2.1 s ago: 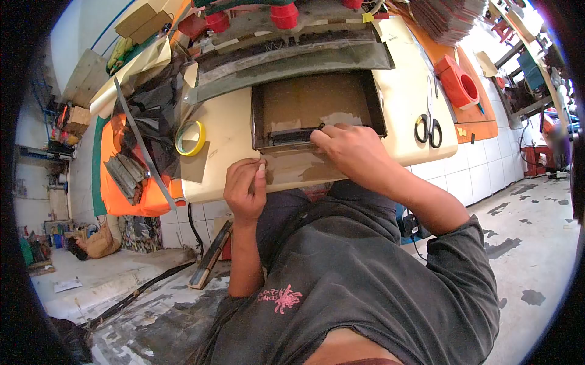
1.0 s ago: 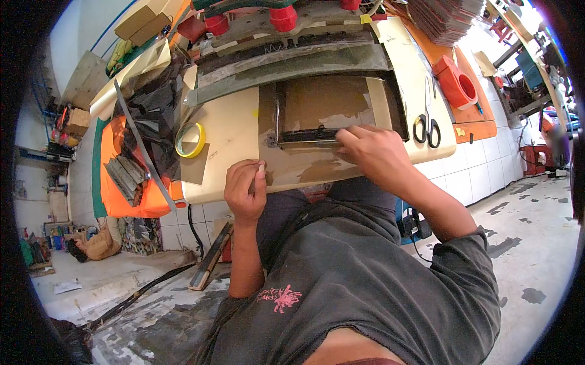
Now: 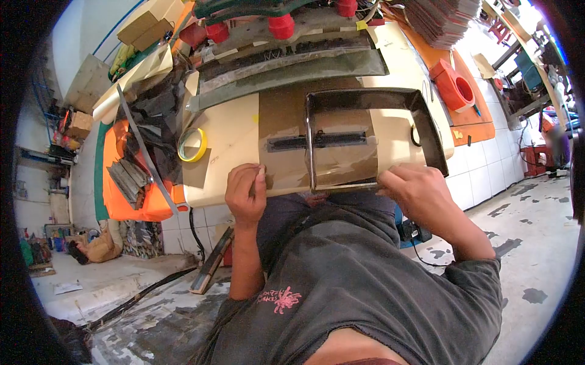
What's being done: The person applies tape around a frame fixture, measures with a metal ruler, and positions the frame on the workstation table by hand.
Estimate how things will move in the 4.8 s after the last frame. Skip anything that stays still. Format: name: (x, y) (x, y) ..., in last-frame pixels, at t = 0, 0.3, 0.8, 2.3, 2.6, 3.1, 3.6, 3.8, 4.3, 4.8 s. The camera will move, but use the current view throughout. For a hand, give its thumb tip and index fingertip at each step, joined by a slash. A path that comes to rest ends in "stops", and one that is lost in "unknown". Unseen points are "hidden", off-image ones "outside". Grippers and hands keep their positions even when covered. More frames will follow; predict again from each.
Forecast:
rectangular metal frame: (373, 140) (344, 165) (240, 206) (447, 42) (437, 39) (432, 41) (429, 44) (429, 46) (429, 49) (427, 52)
translucent brown sheet with black zipper: (317, 136) (317, 136) (317, 136) (317, 136) (317, 136) (317, 136) (317, 136) (317, 136) (316, 123) (314, 105)
left hand: (261, 172)/(260, 170) (259, 173)/(259, 172) (261, 174)/(260, 169) (259, 172)/(260, 167) (259, 172)/(260, 168) (260, 171)/(260, 168) (261, 172)/(260, 168) (268, 169)/(267, 161) (327, 168)/(325, 135) (320, 136)/(318, 108)
right hand: (384, 193)/(388, 183) (383, 227)/(386, 216) (317, 260)/(310, 240) (457, 59)/(450, 59) (447, 54)/(442, 55) (440, 55)/(436, 56) (439, 59)/(432, 60) (438, 62)/(432, 62) (440, 68)/(440, 64) (453, 111)/(461, 108)

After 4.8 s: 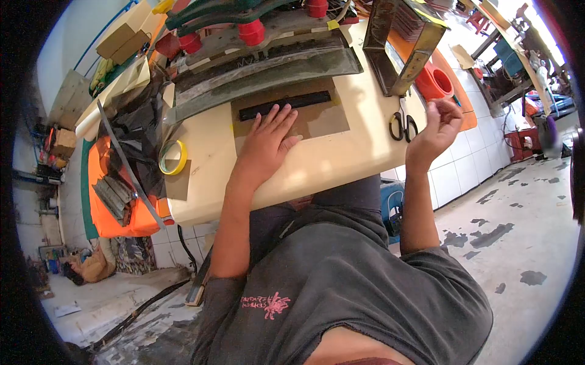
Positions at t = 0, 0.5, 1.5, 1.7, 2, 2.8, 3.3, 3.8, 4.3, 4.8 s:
left hand: (297, 140)/(294, 112) (272, 152)/(265, 126) (258, 167)/(247, 141) (259, 166)/(247, 141) (259, 165)/(247, 141) (256, 164)/(239, 140) (254, 166)/(240, 147) (255, 166)/(244, 148) stops
right hand: (431, 104)/(439, 100) (344, 142)/(346, 117) (333, 142)/(341, 109) (333, 141)/(341, 109) (334, 142)/(342, 108) (339, 139)/(354, 104) (338, 139)/(343, 111) stops

